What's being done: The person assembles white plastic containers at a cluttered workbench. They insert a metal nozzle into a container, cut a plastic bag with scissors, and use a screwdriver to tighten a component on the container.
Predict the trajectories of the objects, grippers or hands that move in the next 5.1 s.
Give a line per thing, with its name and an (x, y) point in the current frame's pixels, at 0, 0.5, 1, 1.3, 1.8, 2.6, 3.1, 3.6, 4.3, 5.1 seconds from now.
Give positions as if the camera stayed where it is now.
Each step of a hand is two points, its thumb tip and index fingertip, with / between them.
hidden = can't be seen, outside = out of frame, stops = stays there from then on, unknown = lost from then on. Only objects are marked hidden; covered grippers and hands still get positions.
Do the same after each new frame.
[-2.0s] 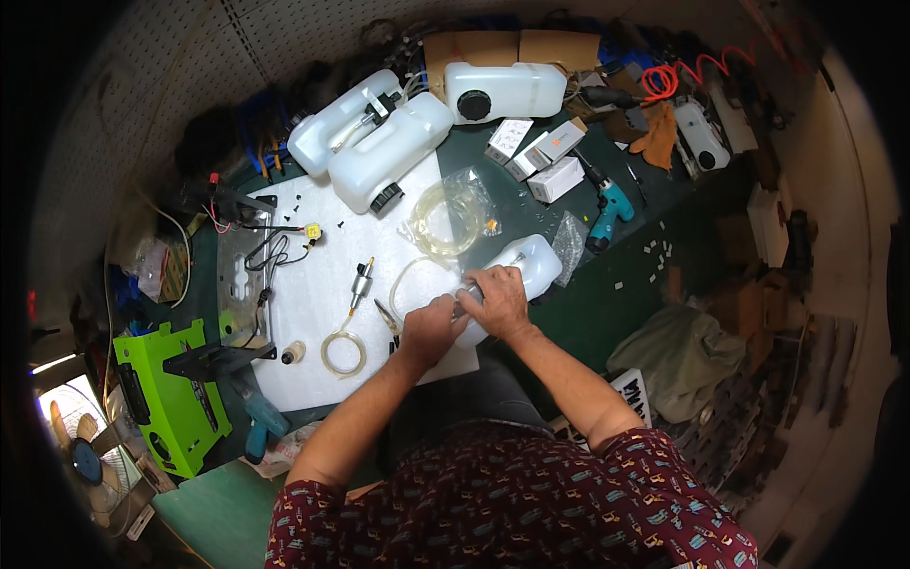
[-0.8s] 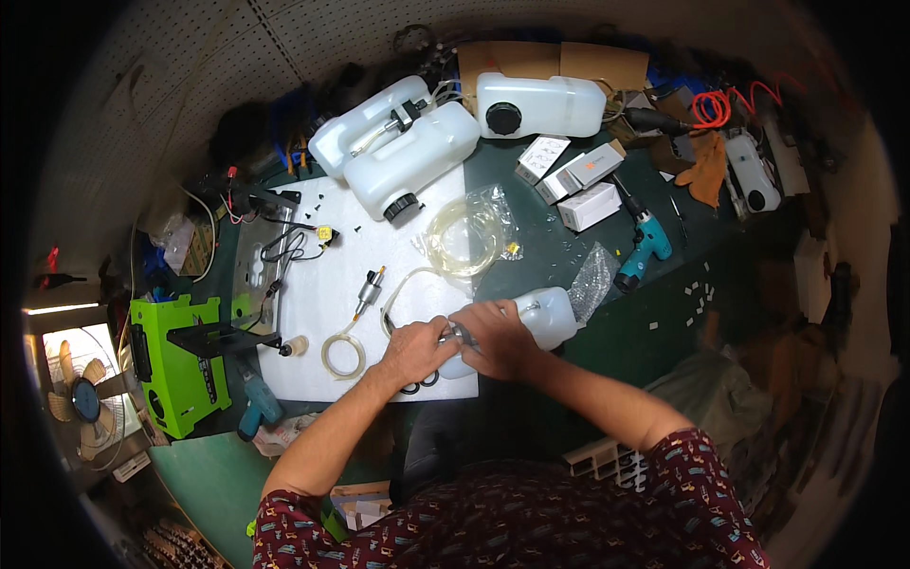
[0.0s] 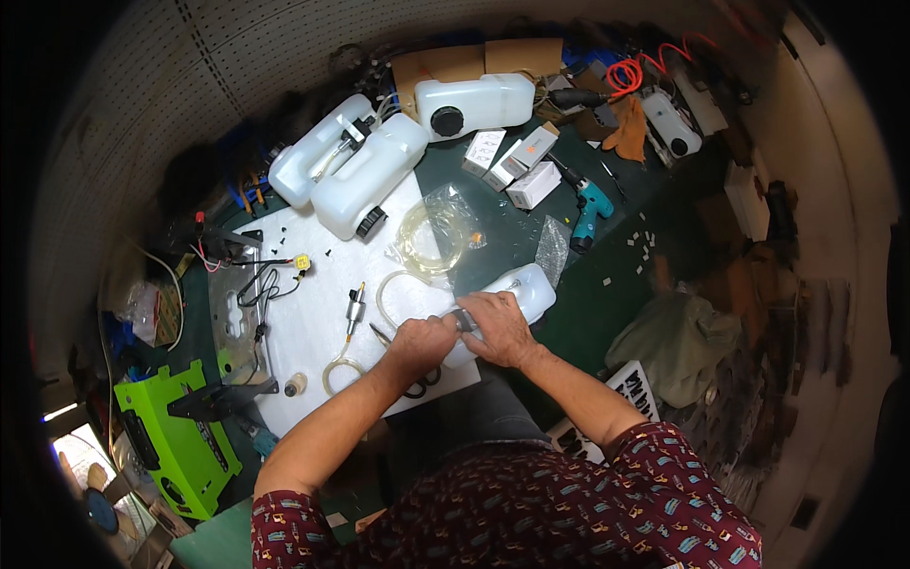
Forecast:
white plastic tank with black cap and bracket: (509, 304) (503, 302) (503, 308) (479, 301) (476, 326) (477, 330) (479, 330) (478, 329) (473, 304) (481, 285)
small bare metal pump: (459, 321) (455, 325) (463, 327) (455, 332) (455, 352) (467, 360) (467, 366) (468, 363) (443, 321) (424, 308)
loose length of clear tubing: (384, 282) (393, 287) (388, 289) (370, 279) (368, 392) (363, 430) (372, 429) (384, 443) (378, 377) (376, 289)
left hand: (455, 337)/(441, 335) (454, 340)/(438, 335) (460, 338)/(444, 338) (448, 352)/(435, 342) (443, 356)/(435, 374) (455, 366)/(456, 383) (468, 373)/(472, 385) (466, 372)/(474, 378) (429, 320)/(439, 345) (435, 318)/(410, 315)
right hand: (466, 337)/(462, 300) (466, 336)/(460, 305) (475, 340)/(469, 310) (469, 345)/(465, 308) (457, 356)/(468, 296) (468, 376)/(457, 307) (472, 376)/(453, 314) (472, 378)/(450, 315) (446, 320)/(439, 290) (426, 292)/(440, 290)

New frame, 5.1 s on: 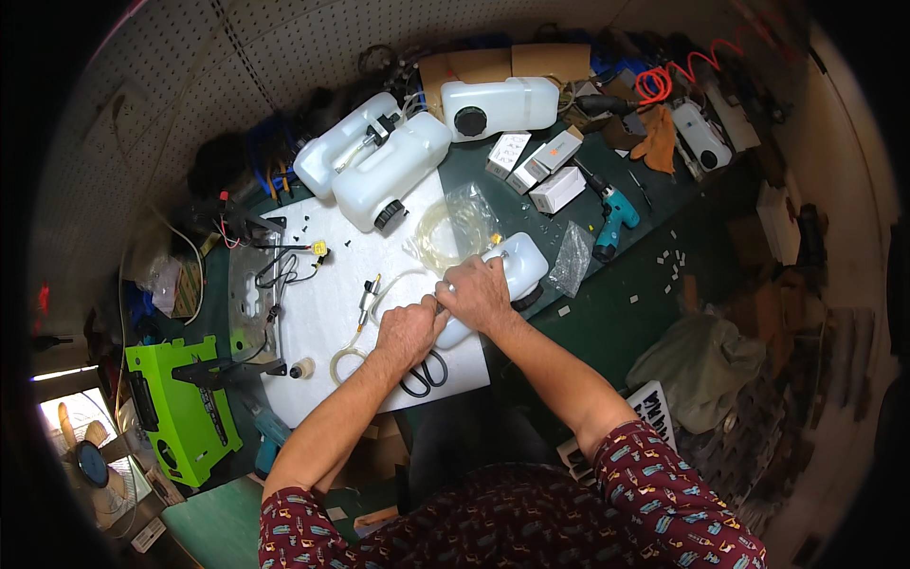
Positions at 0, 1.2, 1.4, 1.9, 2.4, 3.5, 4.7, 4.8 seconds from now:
white plastic tank with black cap and bracket: (495, 284) (487, 285) (487, 285) (477, 290) stops
small bare metal pump: (438, 304) (429, 321) (425, 320) (401, 344) (401, 332) (505, 274) stops
loose length of clear tubing: (391, 282) (386, 279) (379, 302) (338, 339) (335, 283) (447, 212) (495, 173) (498, 169)
black-handled scissors: (419, 364) (419, 364) (419, 364) (419, 364) (419, 364) (426, 362) (478, 336) (479, 334)
left hand: (447, 315)/(424, 311) (436, 331)/(413, 328) (432, 330)/(409, 326) (396, 363)/(376, 364) (363, 349)/(349, 328) (456, 382)/(437, 357) (506, 358)/(495, 347) (505, 355)/(497, 345)
right hand: (440, 288)/(455, 288) (440, 303)/(452, 298) (439, 304)/(451, 300) (443, 294)/(453, 290) (398, 358)/(392, 332) (501, 293)/(483, 285) (497, 283)/(481, 267) (497, 285)/(481, 259)

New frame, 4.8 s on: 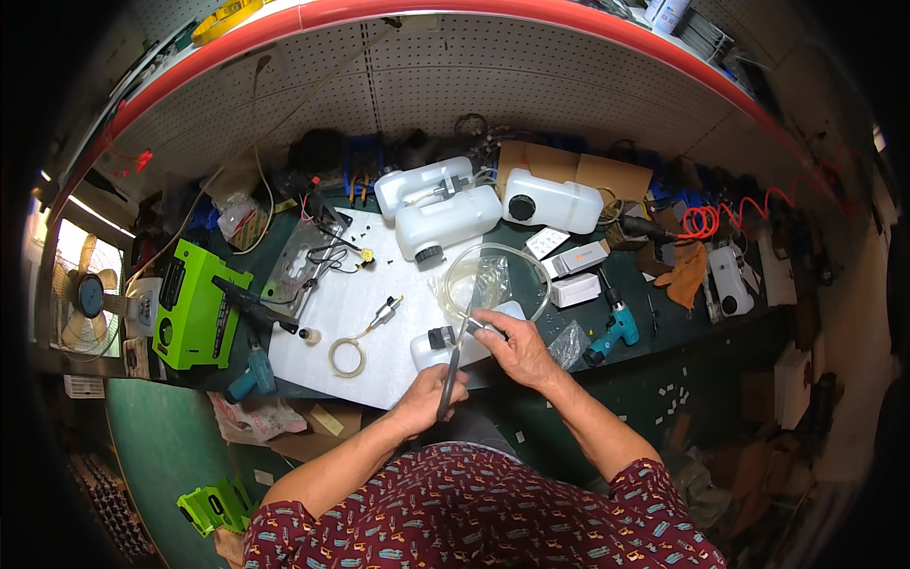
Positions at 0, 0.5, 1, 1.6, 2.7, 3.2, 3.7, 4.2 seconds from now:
small bare metal pump: (492, 331) (492, 336) (493, 344) (489, 347) (493, 351) (489, 359) (480, 341) (476, 335)
loose length of clear tubing: (515, 252) (513, 260) (509, 273) (506, 275) (519, 287) (518, 292) (521, 305) (493, 262)
black-handled scissors: (452, 368) (456, 370) (453, 374) (454, 375) (430, 359) (439, 373) (437, 353) (445, 361)
left hand: (463, 391)/(463, 384) (470, 387)/(471, 383) (459, 397)/(460, 388) (462, 394)/(462, 392) (435, 389)/(435, 364) (429, 407)/(437, 381) (435, 382)/(438, 369) (448, 391)/(446, 373)
right hand: (478, 335)/(477, 313) (479, 339)/(479, 319) (481, 346)/(482, 327) (473, 349)/(474, 330) (480, 351)/(476, 336) (477, 360)/(469, 340) (469, 345)/(462, 325) (467, 342)/(473, 320)

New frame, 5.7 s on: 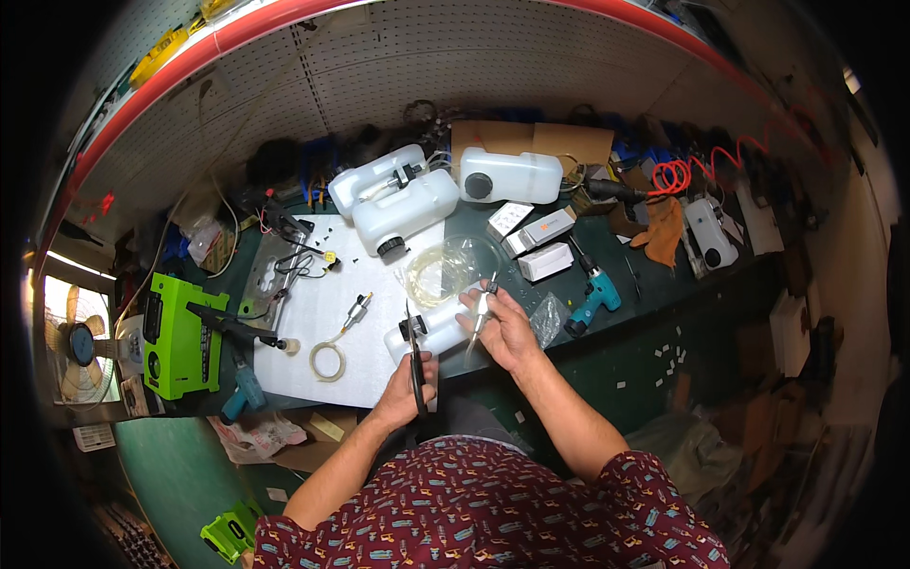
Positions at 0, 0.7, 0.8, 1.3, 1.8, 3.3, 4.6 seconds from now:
small bare metal pump: (482, 312) (612, 294) (621, 292) (613, 278) (617, 284) stops
black-handled scissors: (415, 361) (350, 391) (345, 396) (350, 408) (367, 367) (376, 350) (376, 350)
small white cardboard box: (545, 262) (545, 262) (545, 262) (545, 262) (545, 262) (559, 292) (548, 328)
left hand: (431, 382)/(428, 359) (358, 398)/(355, 386) (357, 410)/(351, 401) (365, 424)/(352, 423) (380, 391)/(358, 381) (541, 304)/(530, 289) (547, 319)/(524, 304)
right hand: (488, 295)/(480, 284) (601, 300)/(611, 290) (610, 297)/(618, 285) (614, 283)/(617, 268) (543, 331)/(539, 326) (568, 305)/(552, 292) (540, 318)/(519, 323)

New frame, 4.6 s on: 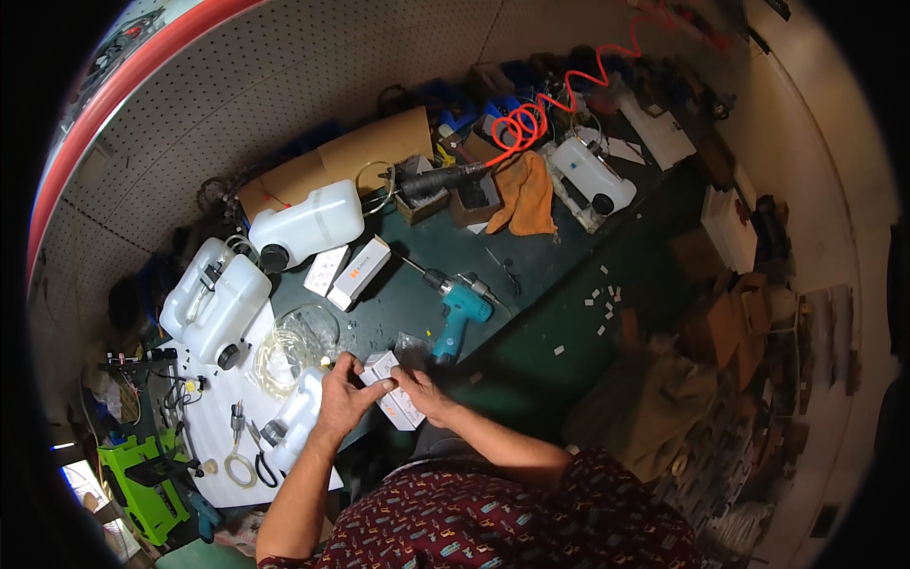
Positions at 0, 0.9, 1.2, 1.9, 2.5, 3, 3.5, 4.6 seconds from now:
small white cardboard box: (394, 391) (404, 357) (401, 368) (356, 335) (295, 368) (422, 249) (464, 261) (464, 261)
bubble wrap pouch: hidden hidden hidden hidden (386, 314) (376, 323) (399, 353) (420, 228)
left hand: (389, 383)/(358, 375) (414, 380)/(378, 348) (412, 378)/(389, 356) (353, 319)/(343, 329) (289, 365)/(279, 368) (315, 341)/(313, 313) (363, 341)/(398, 339) (327, 464)/(364, 463)
right hand: (394, 371)/(382, 375) (397, 362)/(398, 341) (409, 340)/(398, 336) (428, 322)/(427, 317) (396, 290)/(387, 299) (365, 332)/(367, 326) (383, 353)/(384, 343) (335, 456)/(329, 441)

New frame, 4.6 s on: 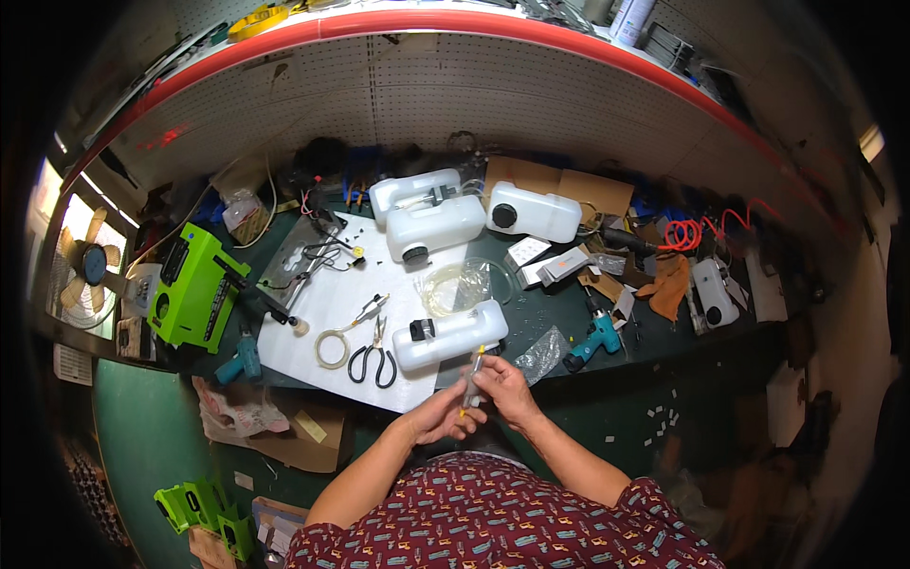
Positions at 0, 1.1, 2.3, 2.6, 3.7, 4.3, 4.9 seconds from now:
loose length of clear tubing: (495, 265) (514, 258) (497, 243) (495, 242) (408, 280) (356, 409) (359, 394)
black-handled scissors: (375, 351) (371, 355) (358, 364) (364, 354) (370, 377) (359, 362) (359, 362)
metal pump with yellow end caps: (472, 381) (544, 300) (536, 292) (527, 290) (488, 303) (376, 329) (381, 352)
left hand: (462, 377)/(484, 397) (376, 385)/(358, 374) (370, 384)/(359, 363) (373, 369)/(367, 357) (377, 395)/(362, 388) (325, 368)/(328, 372) (346, 340)/(348, 342)
right hand: (475, 374)/(471, 362) (529, 284)/(533, 285) (525, 271)/(530, 273) (514, 270)/(517, 271) (466, 290)/(469, 290) (364, 339)/(367, 342) (366, 341)/(366, 342)

